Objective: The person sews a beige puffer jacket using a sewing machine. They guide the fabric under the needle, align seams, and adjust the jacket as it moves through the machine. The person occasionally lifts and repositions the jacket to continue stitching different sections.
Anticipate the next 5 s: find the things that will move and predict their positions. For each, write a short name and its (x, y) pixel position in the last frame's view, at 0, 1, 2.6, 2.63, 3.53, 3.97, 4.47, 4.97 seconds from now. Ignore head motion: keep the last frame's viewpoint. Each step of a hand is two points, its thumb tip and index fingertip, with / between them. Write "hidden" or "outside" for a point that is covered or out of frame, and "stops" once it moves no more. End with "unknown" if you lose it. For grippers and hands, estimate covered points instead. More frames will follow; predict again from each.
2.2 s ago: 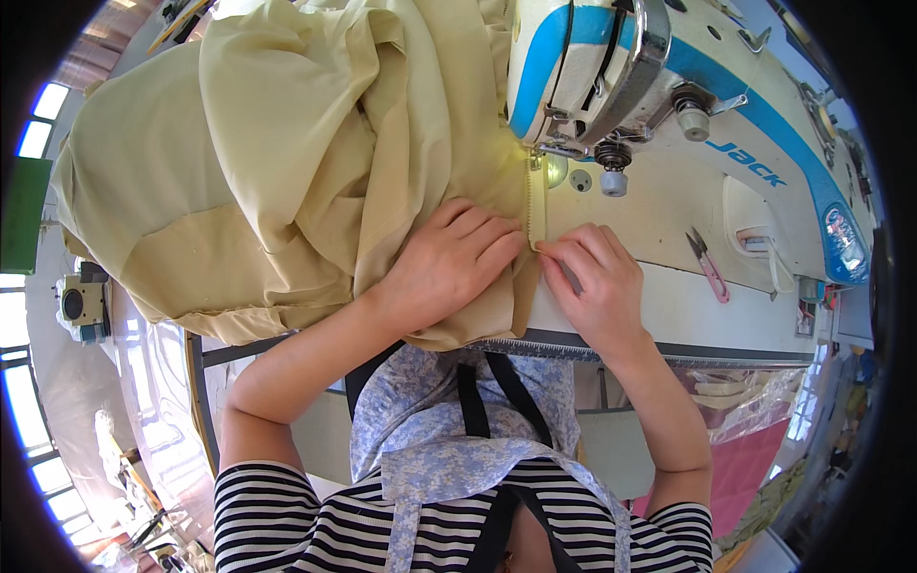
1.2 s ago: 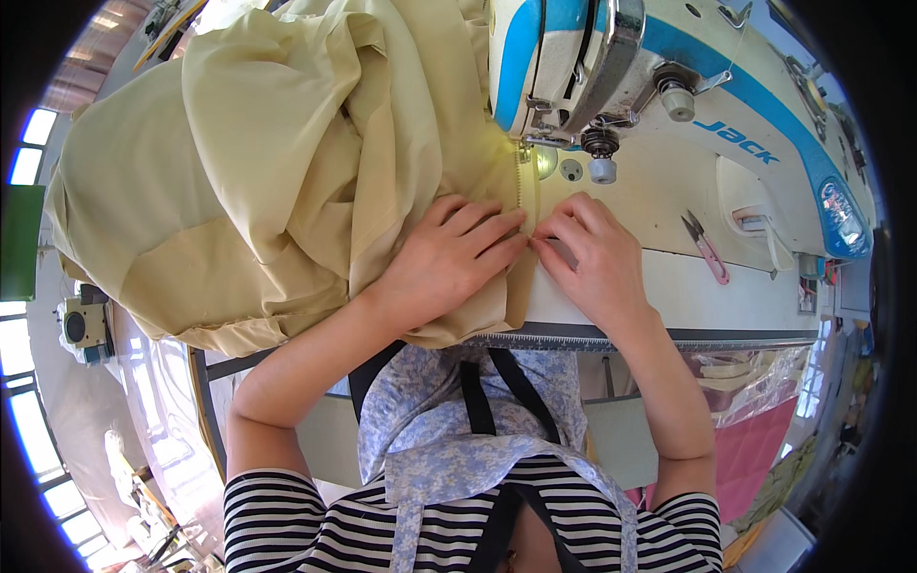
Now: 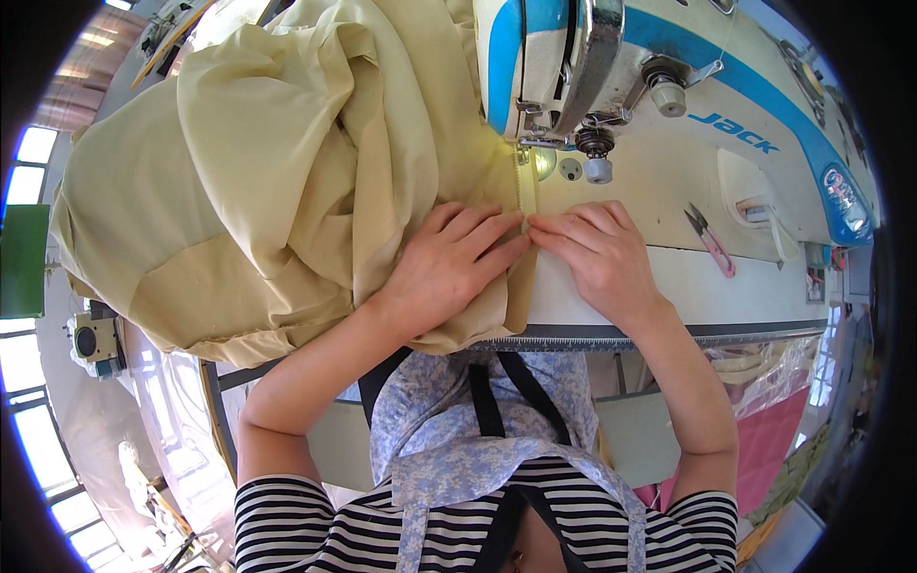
beige puffer jacket with white padding: (289, 186) (291, 183) (290, 158) (289, 159) (274, 166) (277, 165) (273, 160) (236, 179)
left hand: (493, 265)/(517, 238) (494, 256)/(518, 224) (489, 210)/(520, 175) (488, 209)/(520, 174) (486, 198)/(520, 172) (490, 195)/(530, 171) (505, 215)/(533, 182) (380, 261)/(404, 227)
right hand: (559, 251)/(543, 232) (563, 223)/(535, 200) (550, 186)/(549, 173) (552, 184)/(549, 172) (565, 180)/(542, 161) (573, 183)/(548, 160) (570, 179)/(549, 158) (542, 247)/(519, 204)

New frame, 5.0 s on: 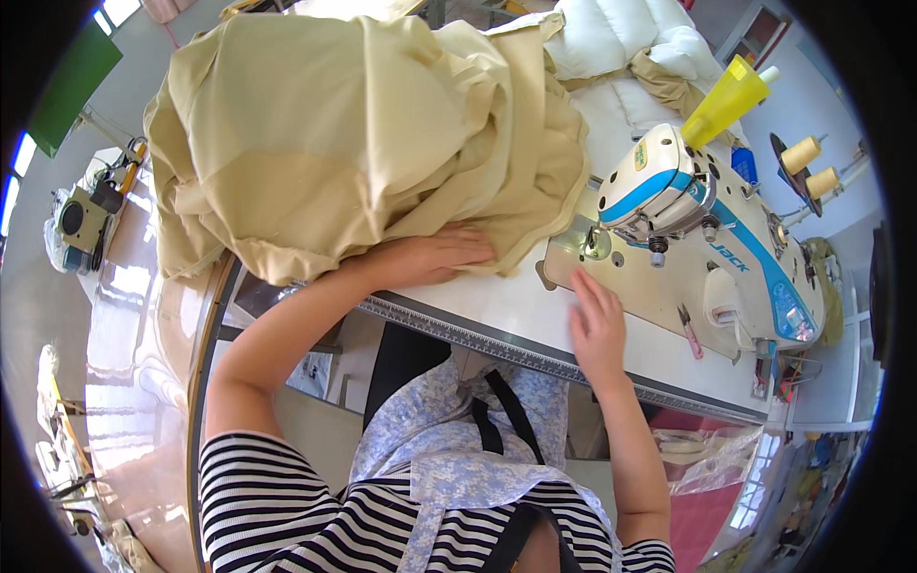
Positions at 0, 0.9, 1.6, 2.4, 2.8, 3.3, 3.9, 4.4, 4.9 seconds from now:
beige puffer jacket with white padding: (365, 146) (368, 206) (347, 229) (303, 248) (252, 235) (291, 253) (264, 275) (387, 247) (392, 261)
left hand: (453, 275)/(490, 255) (518, 83)/(512, 83) (521, 174)/(535, 159) unknown
right hand: (577, 307)/(577, 270) (536, 388)/(530, 383) (538, 192)/(529, 188) (429, 377)/(417, 340) (443, 300)/(433, 253) (560, 335)/(535, 308) (376, 519)/(403, 498) (524, 412)/(539, 408) (559, 369)/(570, 364)

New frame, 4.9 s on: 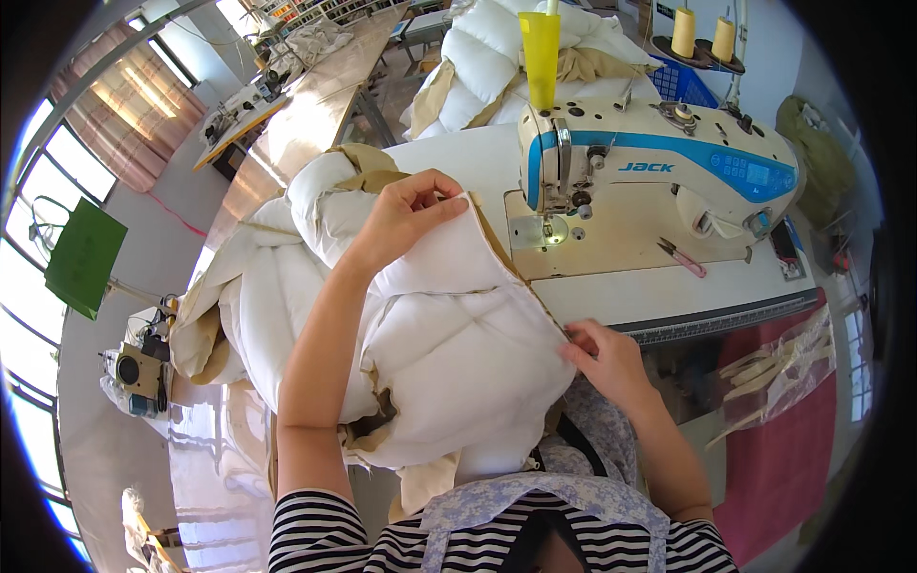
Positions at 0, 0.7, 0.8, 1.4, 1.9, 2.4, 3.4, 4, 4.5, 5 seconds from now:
beige puffer jacket with white padding: (380, 315) (398, 318) (398, 322) (404, 317) (410, 305) (415, 292) (415, 288) (411, 293) (419, 298) (419, 284)
left hand: (461, 203)/(455, 203) (552, 290)/(544, 286) (552, 283)/(544, 280) (536, 279)/(534, 269) (546, 289)/(559, 270) (542, 269)/(556, 251) (538, 263)/(553, 246) (530, 268)/(540, 255) (511, 303)/(514, 290) (537, 301)/(544, 287)
right hand: (564, 350)/(574, 341) (550, 409)/(559, 435) (564, 375)/(587, 387) (557, 278)/(563, 279) (559, 251)/(569, 253) (559, 237)/(571, 241) (560, 229)/(574, 239) (558, 366)/(553, 376) (583, 331)/(561, 309) (562, 325)/(552, 313)

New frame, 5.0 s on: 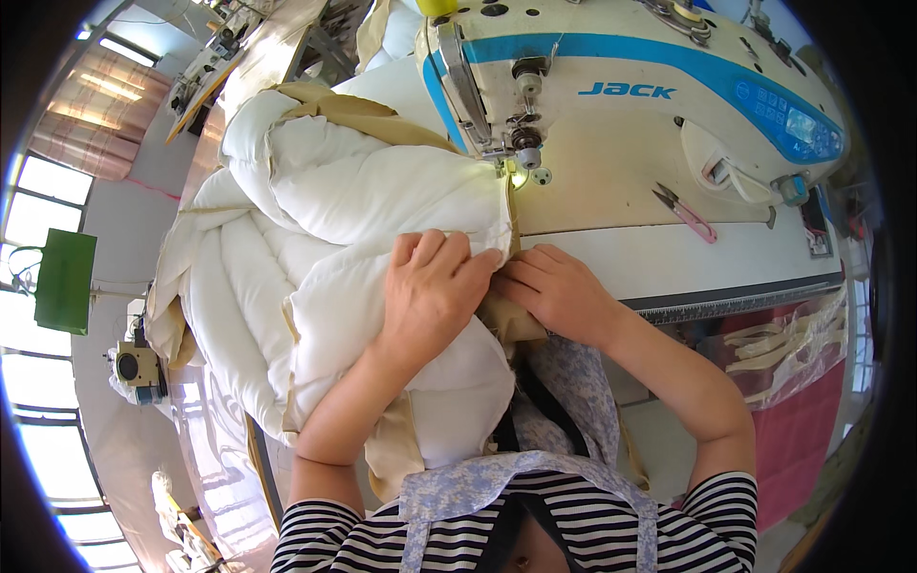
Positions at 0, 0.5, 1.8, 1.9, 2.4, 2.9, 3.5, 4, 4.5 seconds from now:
beige puffer jacket with white padding: (332, 265) (340, 248) (354, 245) (356, 245) (361, 246) (364, 245) (361, 243) (349, 239) (341, 239)
left hand: (481, 272)/(488, 256) (496, 260)/(514, 237) (505, 255)/(504, 234) (494, 241)/(493, 224) (471, 212)/(466, 208) (471, 210)/(467, 205) (472, 225)/(477, 212) (494, 238)/(501, 227) (495, 223)/(497, 212)
right hand: (520, 296)/(507, 282) (522, 308)/(508, 282) (554, 240)/(542, 229) (549, 218)/(538, 208) (527, 223)/(513, 210) (526, 227)/(517, 211) (521, 287)/(514, 274) (521, 311)/(504, 293) (513, 301)/(501, 285)

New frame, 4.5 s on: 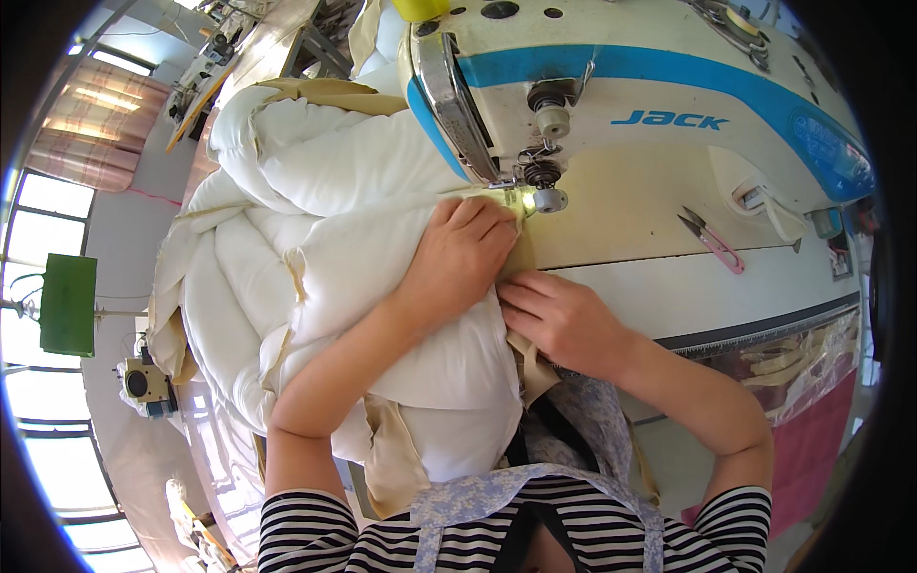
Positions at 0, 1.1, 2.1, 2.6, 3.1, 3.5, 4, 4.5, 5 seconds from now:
beige puffer jacket with white padding: (337, 272) (340, 289) (338, 289) (339, 285) (335, 269) (320, 277) (301, 249) (298, 268) (318, 258)
left hand: (506, 250)/(508, 239) (499, 319)/(503, 303) (495, 306)/(505, 299) (518, 303)/(527, 289) (508, 273)/(517, 260) (458, 276)/(462, 244) (315, 246)/(302, 217) (465, 324)/(449, 309) (491, 334)/(500, 335)
right hand: (524, 335)/(512, 318) (531, 403)/(534, 397) (550, 380)/(543, 374) (523, 394)/(517, 385) (506, 361)/(501, 354) (522, 318)/(506, 313) (518, 422)/(501, 397) (471, 481)/(465, 478) (482, 451)/(477, 443)

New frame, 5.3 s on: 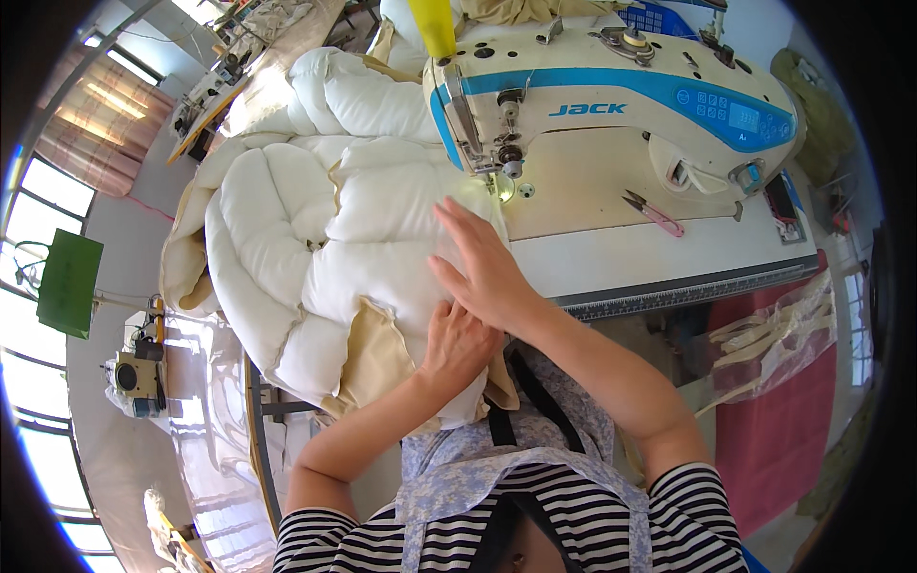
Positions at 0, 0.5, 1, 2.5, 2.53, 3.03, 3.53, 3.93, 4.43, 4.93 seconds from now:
left hand: (490, 325)/(490, 310) (448, 281)/(449, 262) (477, 300)/(494, 288) (462, 275)/(467, 265) (462, 266)/(468, 253) (500, 274)/(502, 266) (491, 222)/(493, 211) (373, 266)/(390, 241) (461, 317)/(453, 303) (476, 293)/(474, 271)
right hand: (434, 281)/(427, 251) (523, 325)/(485, 300) (499, 376)/(474, 360) (496, 360)/(482, 340) (496, 359)/(483, 337) (499, 379)/(482, 353) (495, 313)/(469, 293) (503, 365)/(487, 357) (467, 442)/(450, 433) (469, 434)/(456, 423)

